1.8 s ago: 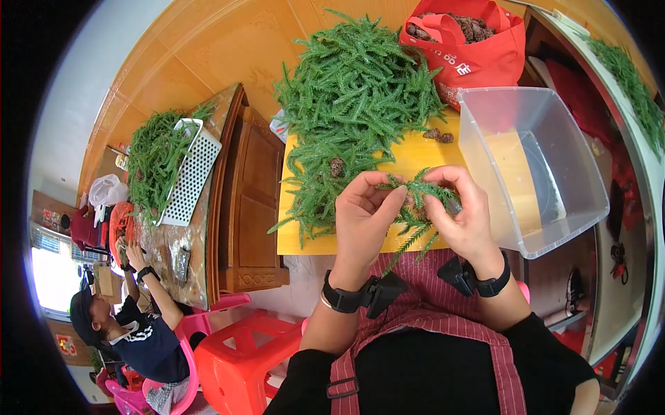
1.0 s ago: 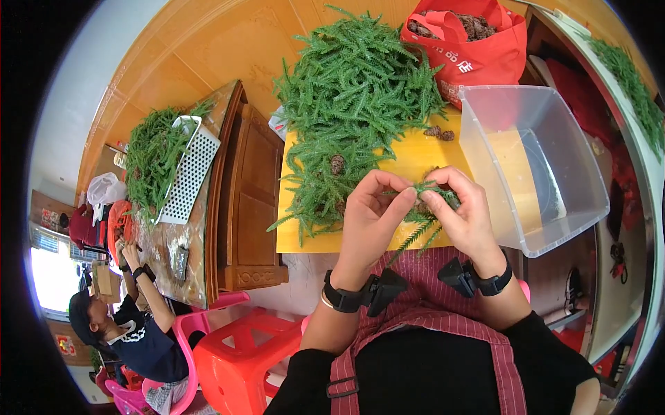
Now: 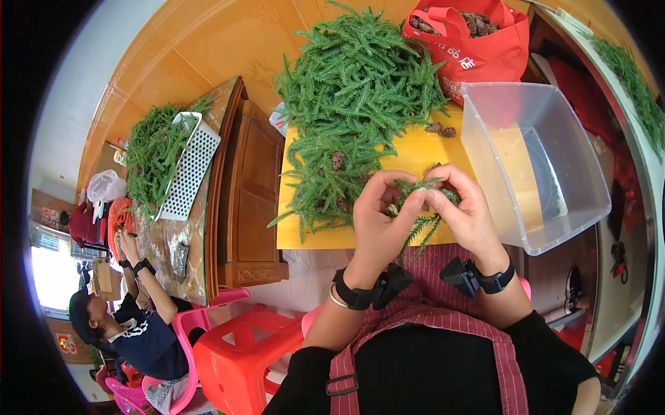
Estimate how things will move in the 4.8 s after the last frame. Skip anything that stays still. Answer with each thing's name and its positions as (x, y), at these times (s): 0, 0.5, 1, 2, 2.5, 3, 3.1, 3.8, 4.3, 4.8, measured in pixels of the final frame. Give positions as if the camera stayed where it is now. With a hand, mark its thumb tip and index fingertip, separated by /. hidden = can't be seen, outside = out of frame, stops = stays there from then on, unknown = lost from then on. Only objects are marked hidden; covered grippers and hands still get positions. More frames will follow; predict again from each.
green artificial pine sprig bunch: (418, 197) (419, 198) (416, 197) (384, 189) (383, 198) (393, 187) (396, 185) (398, 178) (405, 178) (407, 180)
small brown pine cone with wire: hidden hidden hidden (421, 201) (422, 204) (465, 172) (465, 175) (431, 212) (413, 197) (414, 189)
left hand: (418, 195)/(408, 180) (408, 194)/(407, 180) (409, 199)/(403, 182) (372, 187)/(367, 178) (366, 193)/(360, 186) (374, 184)/(370, 175) (375, 182)/(372, 172) (383, 180)/(379, 170) (392, 180)/(388, 171) (398, 182)/(395, 173)
right hand: (426, 194)/(426, 183) (429, 192)/(429, 182) (429, 191)/(428, 183) (443, 181)/(443, 166) (424, 209)/(424, 194) (459, 186)/(468, 176) (460, 195)/(468, 185) (434, 227)/(437, 221) (421, 214)/(422, 207) (422, 207)/(423, 201)

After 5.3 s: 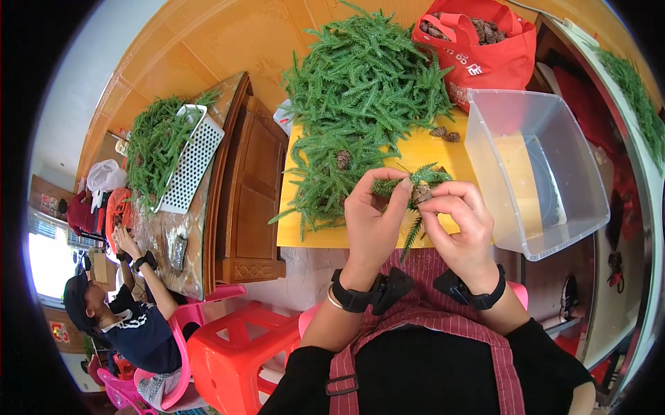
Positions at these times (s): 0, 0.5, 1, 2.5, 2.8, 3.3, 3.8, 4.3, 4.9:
green artificial pine sprig bunch: (414, 183) (417, 183) (416, 184) (433, 221) (436, 243) (433, 248) (432, 253) (431, 253) (436, 241)
small brown pine cone with wire: (421, 194) (418, 199) (421, 193) (434, 233) hidden hidden hidden hidden hidden
left hand: (406, 184)/(404, 177) (404, 184)/(400, 176) (406, 187)/(402, 180) (428, 241)/(427, 227) (420, 255)/(430, 243) (412, 260)/(435, 248) (416, 261)/(438, 247) (416, 261)/(436, 244) (438, 252)/(437, 239)
right hand: (426, 213)/(429, 206) (421, 219)/(423, 213) (427, 211)/(430, 205) (463, 240)/(464, 201) (448, 257)/(439, 216) (446, 259)/(451, 235) (451, 249)/(458, 239) (455, 242)/(459, 235) (453, 234)/(459, 224)

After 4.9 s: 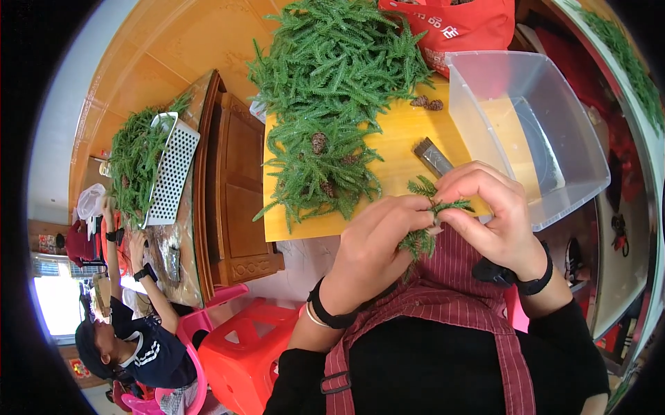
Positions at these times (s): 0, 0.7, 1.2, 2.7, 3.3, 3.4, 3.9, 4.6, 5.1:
green artificial pine sprig bunch: (426, 221) (423, 225) (425, 217) (425, 243) (433, 237) (436, 235) (431, 223) (432, 239) (433, 249)
left hand: (431, 232)/(427, 219) (433, 228)/(422, 210) (426, 224)/(418, 209) (436, 258)/(432, 234) (449, 244)/(439, 221) (447, 237)/(441, 217) (435, 231)/(427, 212) (438, 248)/(435, 228) (442, 257)/(438, 238)
right hand: (444, 211)/(450, 200) (446, 210)/(447, 205) (456, 206)/(455, 189) (470, 237)/(472, 230) (465, 218)/(473, 212) (463, 212)/(472, 208) (480, 202)/(471, 190) (465, 224)/(462, 212) (469, 241)/(471, 225)

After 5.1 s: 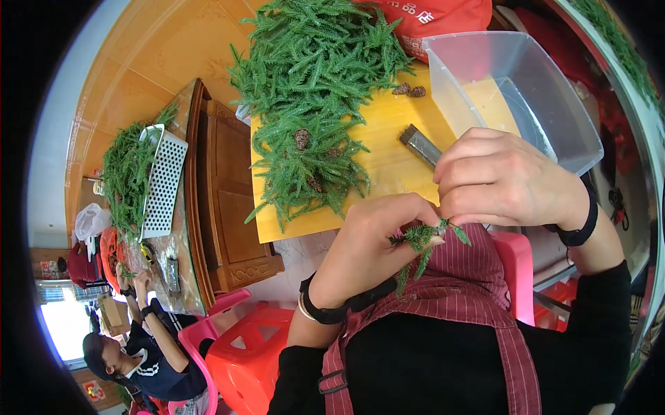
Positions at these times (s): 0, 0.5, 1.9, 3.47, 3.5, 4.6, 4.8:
green artificial pine sprig bunch: (424, 234) (424, 238) (424, 239) (427, 228) (427, 227) (427, 234) (440, 205)
left hand: (434, 243)/(427, 224) (433, 244)/(427, 225) (434, 254)/(431, 231) (433, 245)/(430, 224) (434, 241)/(431, 222) (433, 250)/(430, 227) (428, 229)/(432, 215)
right hand: (459, 223)/(460, 206) (457, 222)/(466, 213) (461, 241)/(459, 214) (469, 216)/(470, 207) (467, 213)/(471, 204) (471, 216)/(473, 205) (465, 213)/(474, 197)

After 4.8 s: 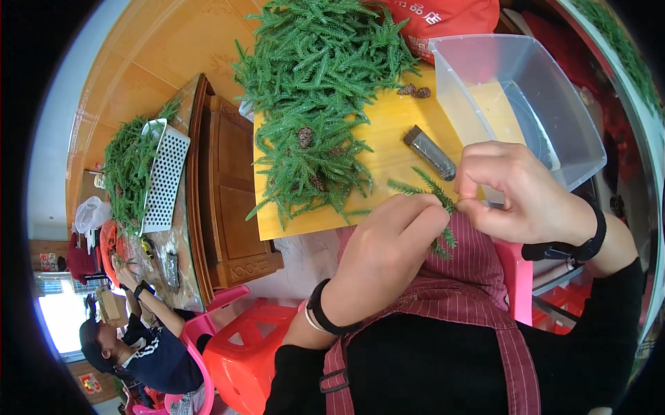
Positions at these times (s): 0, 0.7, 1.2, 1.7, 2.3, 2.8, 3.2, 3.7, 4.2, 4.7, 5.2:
green artificial pine sprig bunch: (444, 207) (431, 247) (442, 205) (430, 250) (435, 216) (425, 219) (423, 213) (413, 202) (404, 192) (402, 192) (401, 204)
small brown pine cone with wire: (443, 242) (444, 251) (444, 254) (444, 257) (440, 236) (436, 222) (433, 217) (425, 219) (411, 201) (407, 198) (408, 212)
left hand: (430, 231)/(436, 217) (438, 267)/(433, 241) (417, 234)/(435, 213) (434, 272)/(434, 244) (431, 236)/(429, 216) (430, 239)/(422, 210) (433, 232)/(420, 198) (418, 220)/(406, 186) (401, 205)/(390, 174) (414, 216)/(397, 181) (415, 232)/(401, 190)
right hand: (468, 216)/(478, 201) (471, 237)/(470, 221) (465, 205)/(474, 195) (472, 239)/(467, 224) (469, 202)/(476, 191) (462, 189)/(453, 177) (444, 194)/(450, 192) (446, 178)/(427, 166) (430, 208)/(420, 180) (426, 204)/(421, 178) (431, 173)/(413, 169)

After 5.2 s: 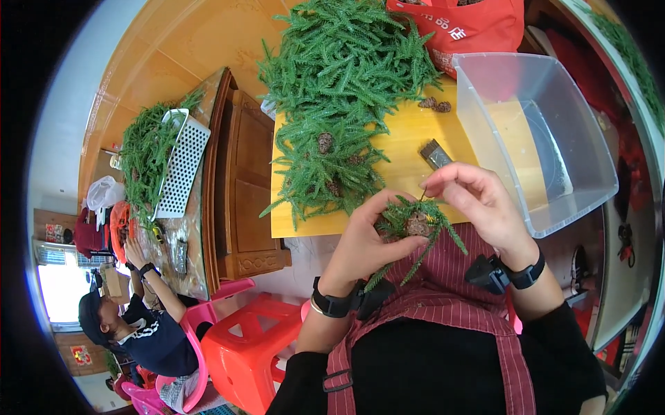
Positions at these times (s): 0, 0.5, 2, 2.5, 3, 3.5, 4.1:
green artificial pine sprig bunch: (412, 217) (417, 228) (415, 214) (413, 223) (410, 217) (420, 206) (411, 204)
small brown pine cone with wire: (418, 225) (411, 238) hidden hidden hidden hidden (416, 207)
left hand: (422, 245)/(413, 202) (419, 242)/(413, 187) (430, 227)/(415, 200) (421, 226)/(418, 212) (426, 226)/(416, 211) (422, 205)/(417, 202) (374, 214)/(364, 197)
right hand: (444, 189)/(426, 183) (435, 215)/(434, 211) (443, 199)/(444, 195) (439, 214)/(437, 207) (438, 216)/(442, 209) (439, 191)/(443, 187) (423, 210)/(424, 191)

